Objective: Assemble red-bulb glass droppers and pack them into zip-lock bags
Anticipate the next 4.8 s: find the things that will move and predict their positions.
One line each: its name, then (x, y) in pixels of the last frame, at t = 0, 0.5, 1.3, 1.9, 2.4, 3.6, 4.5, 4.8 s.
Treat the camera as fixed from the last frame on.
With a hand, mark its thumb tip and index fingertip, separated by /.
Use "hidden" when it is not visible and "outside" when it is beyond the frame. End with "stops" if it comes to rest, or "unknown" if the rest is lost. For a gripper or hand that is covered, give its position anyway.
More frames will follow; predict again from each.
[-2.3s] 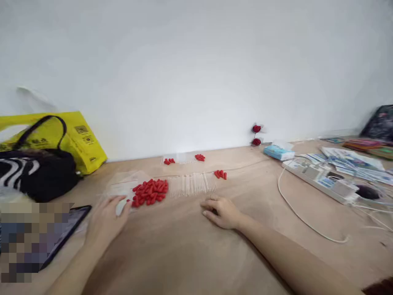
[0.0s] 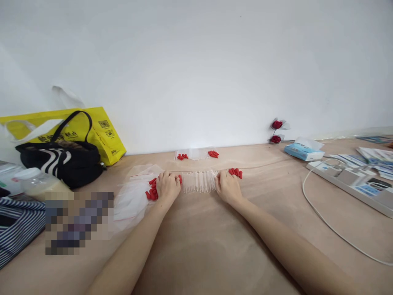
red rubber bulb: (177, 179) (192, 204) (195, 202) (198, 208) (200, 210) (198, 205) (226, 168) (224, 167)
clear glass dropper tube: (217, 179) (214, 195) (211, 202) (213, 208) (214, 210) (212, 206) (229, 178) (227, 178)
left hand: (177, 176)/(176, 179) (195, 205)/(198, 200) (199, 204)/(201, 203) (202, 210)/(205, 210) (204, 212)/(207, 212) (200, 207)/(202, 203) stops
right hand: (217, 179)/(218, 180) (225, 199)/(213, 195) (213, 204)/(208, 205) (215, 208)/(210, 210) (214, 209)/(210, 212) (215, 207)/(208, 205) (230, 178)/(231, 175) (229, 179)/(228, 177)

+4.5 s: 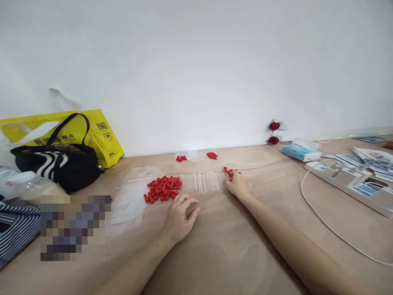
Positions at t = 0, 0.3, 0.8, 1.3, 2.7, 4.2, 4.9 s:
clear glass dropper tube: (228, 179) (226, 179) (226, 178) (226, 177) (219, 183) stops
red rubber bulb: hidden hidden hidden hidden (240, 170) (209, 202) (209, 209)
clear glass dropper tube: hidden hidden hidden hidden (188, 198) (197, 205) (197, 211)
left hand: (196, 209)/(198, 206) (197, 209)/(199, 206) (197, 210)/(199, 209) (197, 210)/(199, 209) (192, 200)/(196, 194) (198, 206)/(203, 202) (200, 212)/(206, 212)
right hand: (229, 180)/(230, 176) (228, 180)/(227, 179) (224, 178)/(229, 177) (229, 180)/(227, 175) (237, 170)/(237, 169) (208, 204)/(205, 203) (209, 212)/(206, 212)

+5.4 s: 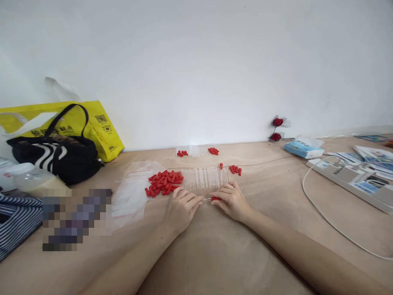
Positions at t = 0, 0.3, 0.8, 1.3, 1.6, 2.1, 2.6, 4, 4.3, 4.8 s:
red rubber bulb: (215, 198) (215, 199) (218, 193) (225, 162) (225, 162) (225, 165) stops
clear glass dropper tube: (203, 200) (203, 202) (206, 200) (219, 180) (223, 175) (223, 177) stops
red rubber bulb: hidden hidden hidden hidden hidden hidden hidden (240, 170) (225, 177) (212, 193)
left hand: (200, 201)/(204, 200) (201, 202)/(204, 204) (203, 201)/(205, 202) (207, 206)/(209, 198) (206, 206)/(209, 201) (206, 207)/(209, 203) (207, 207)/(209, 205) (194, 189)/(195, 189) (191, 192)/(197, 184) (195, 197)/(202, 193)
right hand: (212, 201)/(210, 198) (212, 201)/(210, 202) (214, 201)/(214, 195) (221, 166)/(222, 165) (221, 165)/(222, 164) (228, 173)/(232, 178) unknown

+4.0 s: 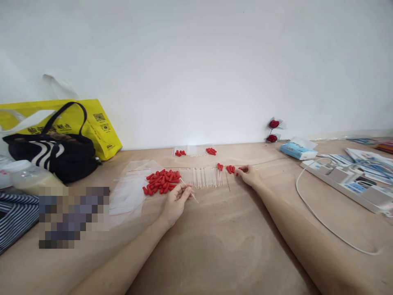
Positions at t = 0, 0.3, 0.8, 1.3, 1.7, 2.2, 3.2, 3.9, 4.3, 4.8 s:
red rubber bulb: (237, 170) (223, 176) (209, 191) (211, 193) (211, 198) (210, 200) (214, 193) (228, 165) (224, 168) (224, 168)
clear glass dropper tube: (190, 191) (187, 187) (195, 191) (198, 193) (198, 199) (196, 202) (201, 197) (225, 178) stops
left hand: (192, 188)/(192, 188) (188, 190)/(195, 183) (193, 195)/(199, 192) (195, 197)/(201, 194) (198, 201)/(201, 202) (200, 203)/(202, 206) (198, 200)/(200, 199) (198, 201)/(200, 191) (199, 202)/(201, 196) (199, 203)/(201, 201)
right hand: (237, 169)/(239, 170) (224, 174)/(225, 172) (208, 197)/(206, 191) (205, 198)/(205, 195) (205, 203)/(202, 202) (204, 206)/(201, 205) (209, 198)/(209, 195) (222, 167)/(224, 167) (225, 166)/(227, 166) (231, 168)/(234, 168)

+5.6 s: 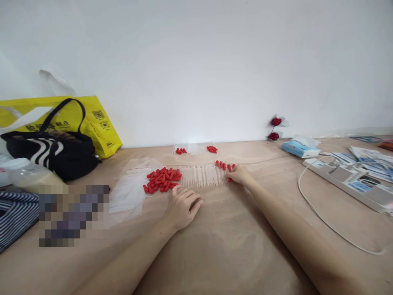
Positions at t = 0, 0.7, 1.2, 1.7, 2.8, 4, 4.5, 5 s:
red rubber bulb: (230, 173) (205, 199) (207, 189) (208, 191) (211, 198) (212, 192) (233, 159) (227, 162)
clear glass dropper tube: (228, 179) (200, 193) (192, 189) (195, 191) (198, 199) (200, 197) (229, 174) (228, 175)
left hand: (200, 201)/(201, 202) (197, 187)/(200, 190) (193, 189)/(194, 189) (194, 193)/(197, 191) (197, 199)/(201, 200) stops
right hand: (227, 176)/(230, 178) (198, 191)/(205, 197) (209, 193)/(209, 187) (207, 194)/(204, 192) (206, 202)/(203, 200) (207, 197)/(206, 192) (228, 162)/(230, 160) (225, 164)/(228, 163)

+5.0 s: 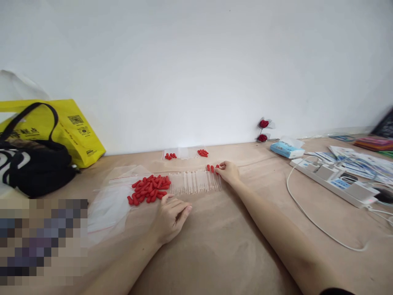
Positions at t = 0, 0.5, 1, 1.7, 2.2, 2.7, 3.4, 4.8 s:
red rubber bulb: (224, 172) (224, 172) (224, 172) (224, 172) (224, 172) (225, 172) (207, 200) (200, 211)
clear glass dropper tube: hidden hidden hidden (215, 182) (186, 201) (175, 197) (182, 208) (187, 212)
left hand: (190, 207)/(193, 210) (189, 209)/(192, 212) (190, 210)/(192, 212) (190, 210)/(193, 212) (187, 197)/(192, 202) (178, 199)/(183, 194) (176, 211)/(185, 206) (179, 213)/(192, 211)
right hand: (216, 169)/(219, 167) (215, 178)/(216, 179) (213, 176)/(217, 180) (214, 176)/(218, 179) (185, 205)/(190, 211) (227, 167)/(226, 168) (208, 198)/(210, 198) (199, 214)/(198, 216)

